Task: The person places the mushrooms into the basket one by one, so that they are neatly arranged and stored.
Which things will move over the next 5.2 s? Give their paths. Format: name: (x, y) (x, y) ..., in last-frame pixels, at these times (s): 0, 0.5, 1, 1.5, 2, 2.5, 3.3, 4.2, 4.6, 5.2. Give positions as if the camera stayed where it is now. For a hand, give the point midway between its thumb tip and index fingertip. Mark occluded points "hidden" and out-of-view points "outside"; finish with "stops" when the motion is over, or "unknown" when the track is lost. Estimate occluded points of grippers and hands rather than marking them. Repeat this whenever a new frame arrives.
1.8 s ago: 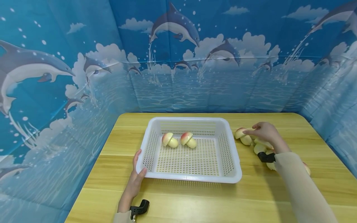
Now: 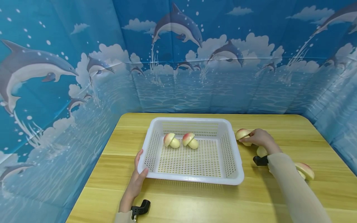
cream toy mushroom with red-tinted cap: (244, 136) (243, 135) (244, 133) (245, 129) (245, 124) (242, 119) (232, 118) (219, 120) (214, 123) (210, 129)
right hand: (252, 140) (252, 140) (253, 138) (253, 134) (250, 130) (250, 125) (237, 123) (225, 126) (222, 130) (219, 132)

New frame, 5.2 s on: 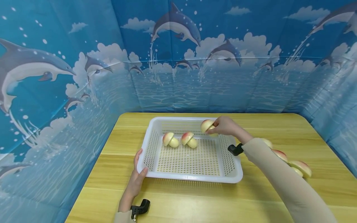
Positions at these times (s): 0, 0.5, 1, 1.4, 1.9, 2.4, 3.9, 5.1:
cream toy mushroom with red-tinted cap: (209, 128) (206, 132) (205, 136) (205, 136) (204, 138) stops
right hand: (218, 131) (214, 134) (212, 139) (211, 139) (211, 140) (211, 141) (215, 144) (255, 135)

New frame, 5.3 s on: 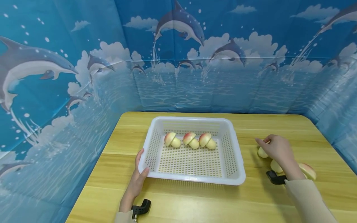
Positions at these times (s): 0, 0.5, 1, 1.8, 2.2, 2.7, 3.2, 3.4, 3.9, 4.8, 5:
cream toy mushroom with red-tinted cap: (263, 149) (265, 148) (262, 147) (254, 145) (252, 145) (248, 145) (248, 145) (248, 145) (247, 145) (249, 134) (248, 130)
right hand: (265, 143) (275, 151) (271, 151) (261, 150) (258, 151) (254, 153) (254, 152) (254, 152) (254, 152) (256, 142) (256, 138)

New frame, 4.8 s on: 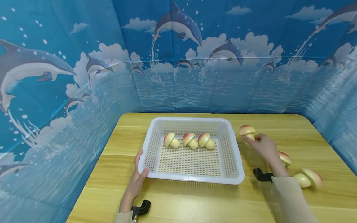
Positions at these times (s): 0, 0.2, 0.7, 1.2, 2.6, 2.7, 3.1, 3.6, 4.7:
cream toy mushroom with red-tinted cap: (248, 133) (247, 128) (235, 121) (216, 119) (179, 135) (177, 137) (172, 141) (169, 147) (168, 155)
right hand: (254, 141) (254, 137) (242, 130) (224, 127) (187, 142) (186, 143) (184, 148) (180, 153) (179, 159)

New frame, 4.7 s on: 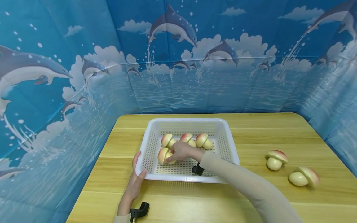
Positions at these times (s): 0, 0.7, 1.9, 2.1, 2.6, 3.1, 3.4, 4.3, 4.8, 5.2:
right hand: (177, 160) (177, 162) (186, 148) (196, 130) (243, 123) (270, 136) (278, 142) (280, 160) (278, 162) (279, 163)

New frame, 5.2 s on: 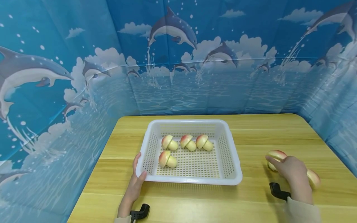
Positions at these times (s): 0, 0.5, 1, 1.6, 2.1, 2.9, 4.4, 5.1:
cream toy mushroom with redder cap: (276, 159) (273, 156) (268, 154) (264, 153) (262, 153) (260, 148) (221, 130) (199, 138)
right hand: (279, 164) (277, 164) (273, 161) (271, 159) (269, 160) (266, 156) (229, 140) (208, 146)

